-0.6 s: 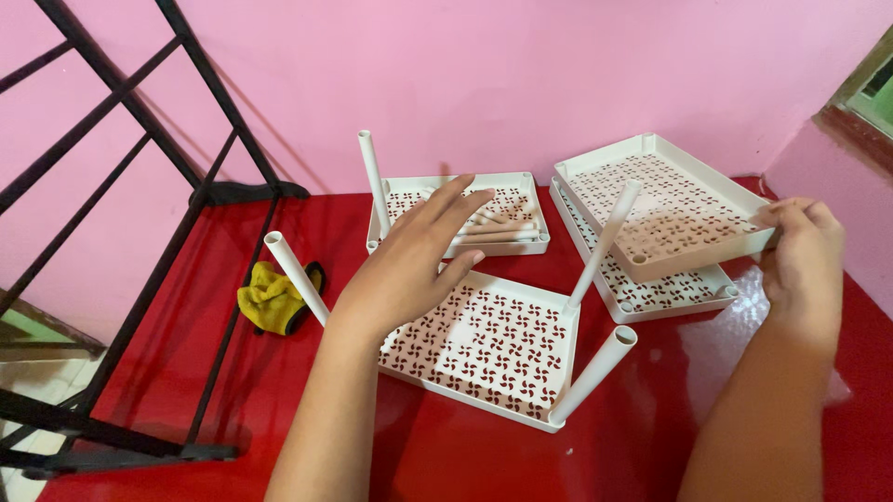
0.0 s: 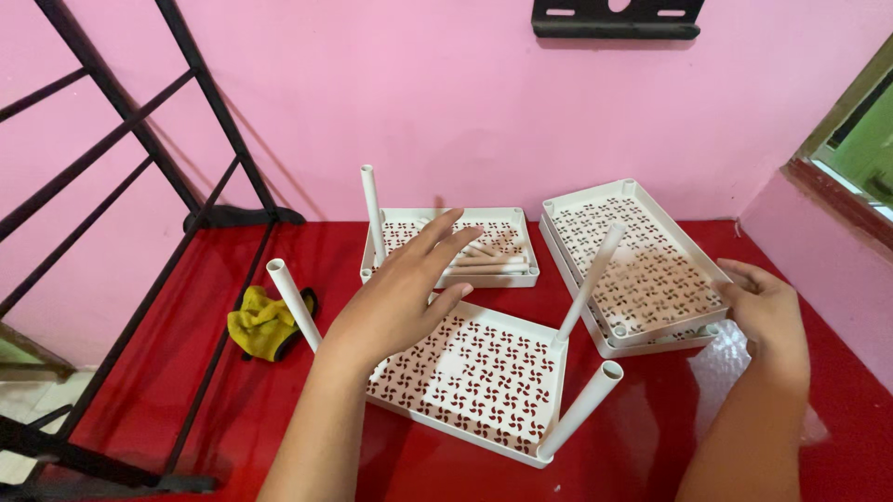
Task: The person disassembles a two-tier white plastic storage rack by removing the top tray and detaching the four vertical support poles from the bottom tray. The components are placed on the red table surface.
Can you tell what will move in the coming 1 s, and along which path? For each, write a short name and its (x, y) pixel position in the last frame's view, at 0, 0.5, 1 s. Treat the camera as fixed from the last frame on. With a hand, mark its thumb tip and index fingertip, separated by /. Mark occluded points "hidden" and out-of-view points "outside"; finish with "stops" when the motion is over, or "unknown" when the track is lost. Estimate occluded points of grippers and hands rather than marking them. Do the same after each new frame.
right hand: (716, 284)/(720, 262) (709, 292)/(711, 271) (698, 309)/(697, 276)

